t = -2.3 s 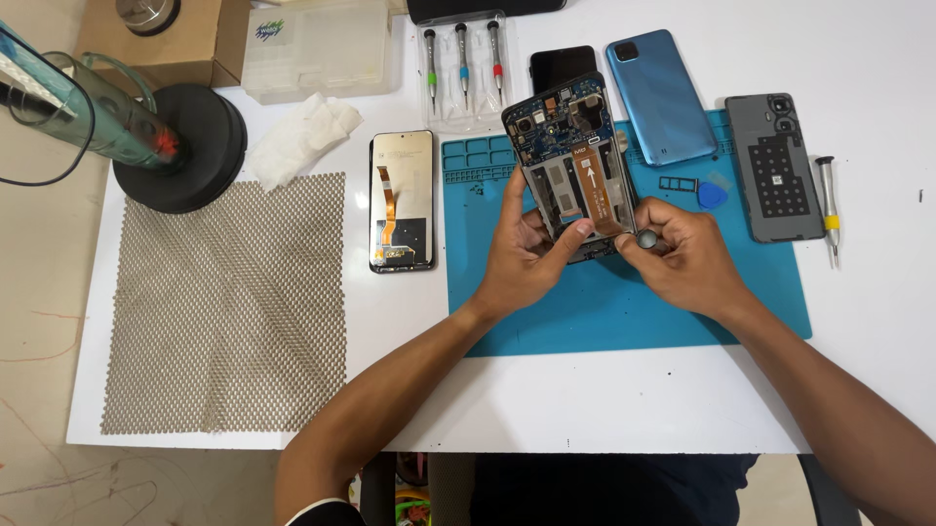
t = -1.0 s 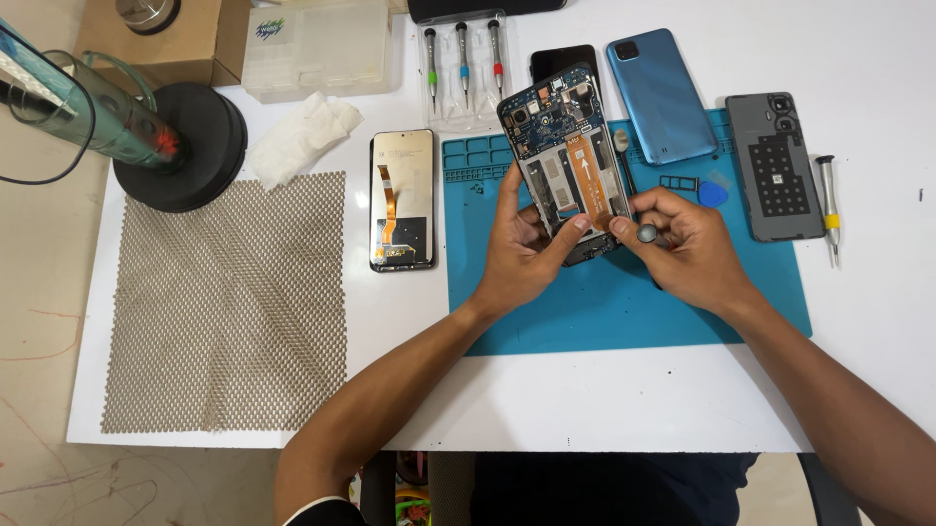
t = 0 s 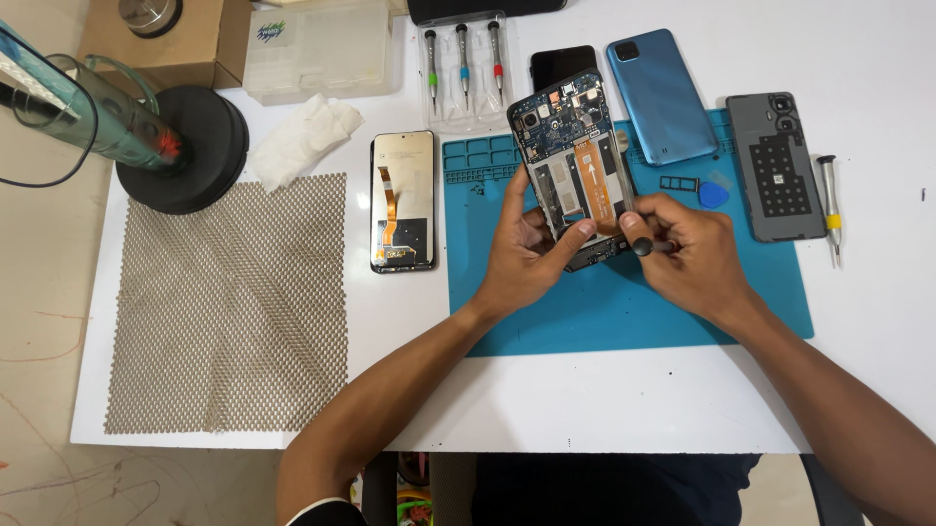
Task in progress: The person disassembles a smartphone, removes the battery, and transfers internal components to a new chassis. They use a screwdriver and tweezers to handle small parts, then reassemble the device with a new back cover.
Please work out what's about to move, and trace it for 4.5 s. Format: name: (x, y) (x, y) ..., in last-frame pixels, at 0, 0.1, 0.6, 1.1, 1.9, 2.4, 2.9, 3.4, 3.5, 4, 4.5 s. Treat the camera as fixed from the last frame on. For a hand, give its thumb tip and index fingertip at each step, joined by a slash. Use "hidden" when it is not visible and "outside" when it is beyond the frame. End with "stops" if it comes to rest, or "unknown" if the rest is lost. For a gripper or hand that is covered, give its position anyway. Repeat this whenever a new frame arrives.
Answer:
phone chassis with circuit board: (575, 169) (575, 169) (576, 168) (575, 168) (538, 190) (537, 195) (549, 205) (567, 213) (564, 214) (576, 223) (573, 223)
silver screwdriver with orange band: (655, 247) (658, 245) (662, 247) (663, 248) (706, 165) (687, 209) (677, 201) (664, 190) stops
black toothbrush: (623, 146) (623, 146) (623, 146) (623, 146) (623, 146) (623, 146) (645, 197) (618, 199) (614, 219) (619, 215) (616, 209)
left hand: (585, 227)/(541, 153) (585, 228)/(541, 153) (585, 229)/(541, 152) (584, 229)/(545, 154) (550, 212)/(536, 175) (524, 219)/(570, 195) (518, 222)/(564, 156) (520, 182)/(598, 179) (519, 182)/(597, 178) (537, 192)/(609, 206) (532, 189)/(607, 205)
right hand: (625, 221)/(623, 223) (628, 221)/(624, 221) (628, 221)/(625, 225) (630, 220)/(628, 226) (696, 177)/(689, 168) (669, 218)/(684, 185) (641, 223)/(657, 194) (629, 216)/(627, 197) (622, 232)/(613, 218) (636, 229)/(623, 211) (631, 227)/(616, 213)

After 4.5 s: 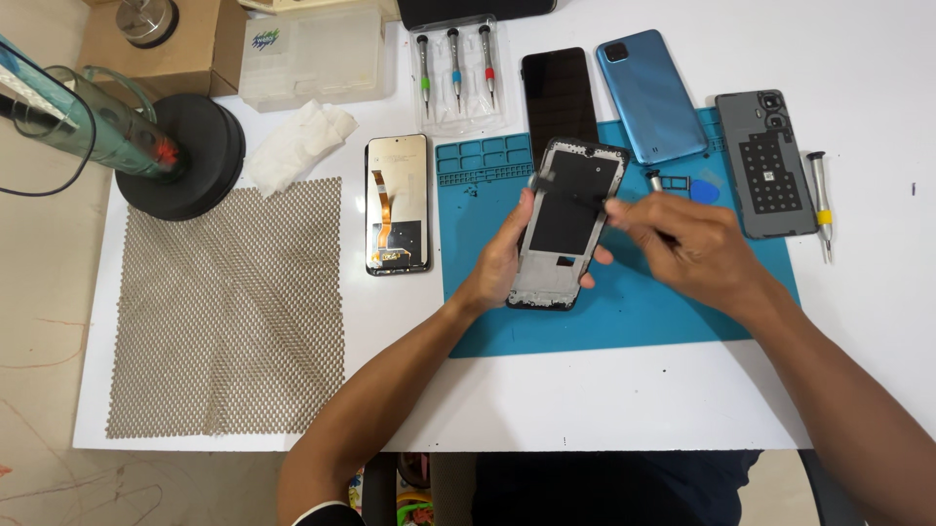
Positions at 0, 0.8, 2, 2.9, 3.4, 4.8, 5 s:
phone chassis with circuit board: (567, 224) (540, 200) (527, 191) (528, 200) (542, 210) (544, 236) (540, 237)
black toothbrush: (608, 209) (580, 233) (602, 234) (661, 163) (641, 179) (615, 163) (615, 163)
left hand: (526, 191)/(601, 204) (485, 168)/(567, 155) (479, 167)/(550, 145) (525, 196)/(514, 138) (543, 198)/(510, 141) (541, 293)/(542, 196) (538, 300)/(533, 193)
right hand: (625, 226)/(610, 213) (599, 253)/(582, 237) (616, 251)/(604, 234) (664, 183)/(664, 158) (640, 198)/(641, 179) (596, 265)/(626, 209) (594, 268)/(630, 202)

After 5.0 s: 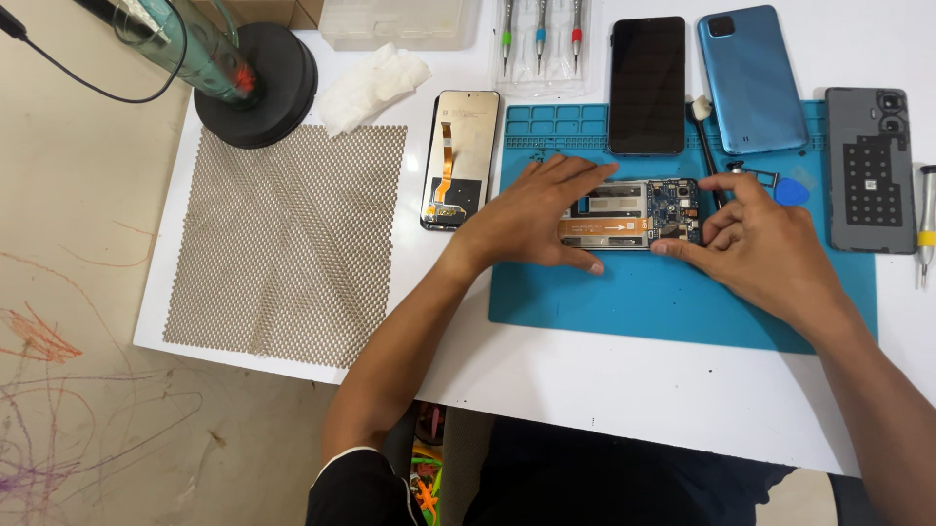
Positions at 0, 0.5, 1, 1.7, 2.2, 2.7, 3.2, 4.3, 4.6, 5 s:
phone chassis with circuit board: (611, 215) (620, 209) (609, 206) (626, 229) (651, 235) (696, 182) (696, 182) (635, 235) (656, 220) (675, 213)
display panel with orange flex cable: (461, 159) (466, 156) (461, 154) (506, 132) (600, 213) (622, 242) (616, 243) (551, 165) (556, 167) (593, 207)
left hand: (597, 280)/(613, 168) (486, 152)/(427, 129) (491, 175)/(427, 156) (524, 127)/(511, 78) (608, 212)/(618, 157) (641, 244)/(651, 183) (632, 245)/(640, 189) (555, 131)/(576, 150) (582, 166)/(583, 168) (614, 181)/(620, 193)
right hand: (661, 257)/(713, 194) (669, 239)/(727, 176) (659, 227)/(681, 191) (678, 213)/(677, 180) (674, 214)/(698, 180) (685, 237)/(650, 196) (715, 195)/(741, 131) (666, 239)/(714, 172) (691, 216)/(717, 144) (713, 202)/(739, 131)

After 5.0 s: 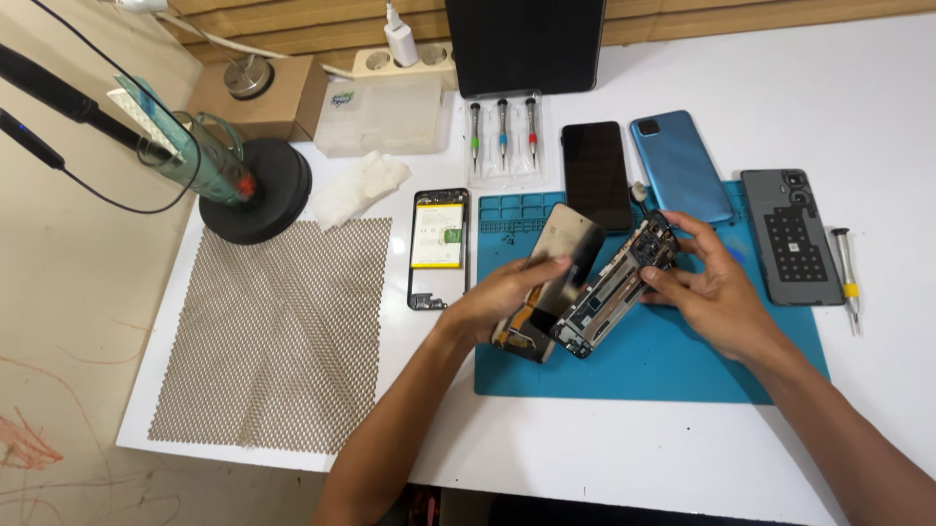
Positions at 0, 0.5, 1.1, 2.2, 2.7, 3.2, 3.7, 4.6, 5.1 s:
phone chassis with circuit board: (616, 285) (648, 289) (665, 275) (637, 285) (628, 284) (605, 265) (633, 233) (630, 239) (622, 239)
display panel with orange flex cable: (548, 283) (565, 291) (598, 281) (633, 282) (625, 281) (601, 263) (631, 234) (630, 247) (616, 229)
left hand: (561, 260)/(572, 270) (567, 270)/(599, 289) (615, 310)/(603, 241) (642, 338)/(636, 275) (637, 347)/(637, 277) (617, 312)/(620, 254) (555, 246)/(561, 242) (548, 267)/(551, 242) (533, 270)/(549, 258)
right hand: (647, 274)/(658, 215) (688, 240)/(671, 208) (714, 257)/(703, 200) (661, 295)/(662, 215) (654, 304)/(667, 217) (677, 254)/(652, 258) (714, 228)/(687, 229) (693, 244)/(688, 231) (701, 244)/(684, 216)

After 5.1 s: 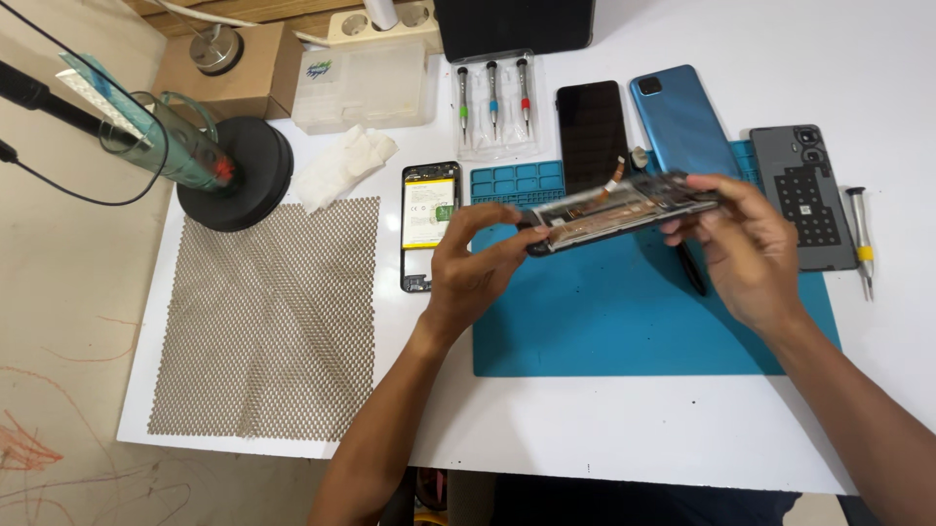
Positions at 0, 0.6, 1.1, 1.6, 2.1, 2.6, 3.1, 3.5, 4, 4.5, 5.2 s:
phone chassis with circuit board: (620, 212) (612, 235) (618, 238) (639, 217) (635, 220) (635, 223) (641, 230) (647, 234) (659, 237) (662, 242) (661, 248)
left hand: (528, 247)/(542, 235) (543, 261)/(566, 253) (546, 270)/(559, 261) (559, 249)/(579, 231) (647, 229)/(640, 211) (643, 232)/(652, 210) (654, 237)/(656, 220) (653, 240)/(661, 220) (656, 241)/(642, 202) (658, 242)/(647, 227) (643, 245)/(640, 232)
right hand: (707, 212)/(689, 181) (673, 220)/(681, 199) (679, 221)/(679, 182) (691, 211)/(703, 169) (678, 215)/(694, 174) (679, 221)/(696, 178) (682, 227)/(699, 191) (674, 224)/(702, 197) (681, 226)/(716, 201) (681, 230)/(713, 207) (682, 236)/(712, 208)

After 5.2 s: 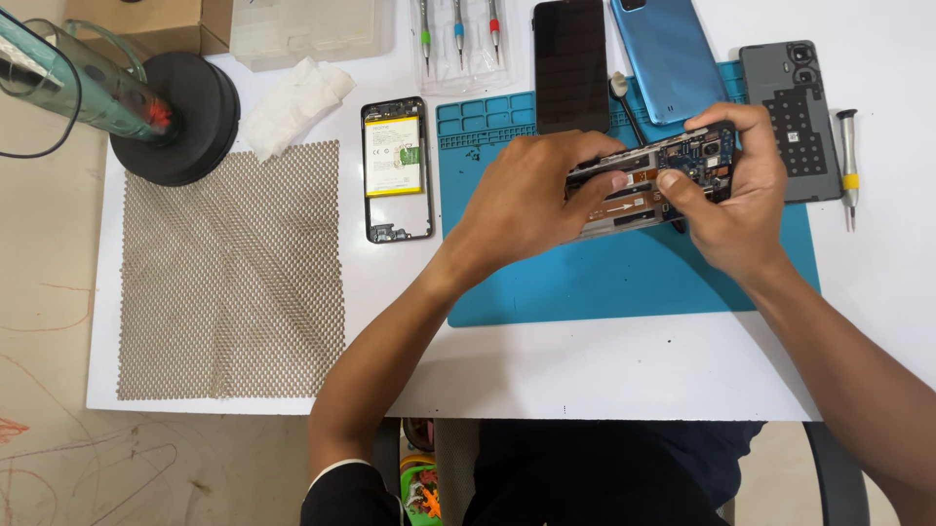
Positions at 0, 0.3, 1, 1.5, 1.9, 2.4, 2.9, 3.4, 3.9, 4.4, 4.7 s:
phone chassis with circuit board: (641, 184) (641, 183) (629, 175) (635, 175) (631, 174) (635, 175) (627, 169) (575, 191) (571, 210) stops
white and yellow phone battery: (392, 156) (392, 156) (392, 156) (392, 156) (392, 156) (392, 156) (392, 156) (392, 156) (382, 141) (381, 138) (380, 107)
left hand: (622, 182)/(619, 167) (623, 180)/(624, 163) (610, 171)/(615, 156) (611, 183)/(625, 149) (609, 176)/(628, 141) (601, 179)/(626, 143) (595, 173)/(608, 148) (552, 211)/(532, 201) (400, 164)/(350, 154) (394, 163)/(384, 169) (366, 145)/(365, 150)
right hand: (664, 169)/(699, 134) (661, 171)/(680, 142) (665, 160)/(681, 139) (648, 160)/(677, 131) (629, 171)/(663, 142) (638, 167)/(658, 146) (639, 151)/(662, 127) (585, 179)/(593, 151) (581, 194)/(588, 167) stops

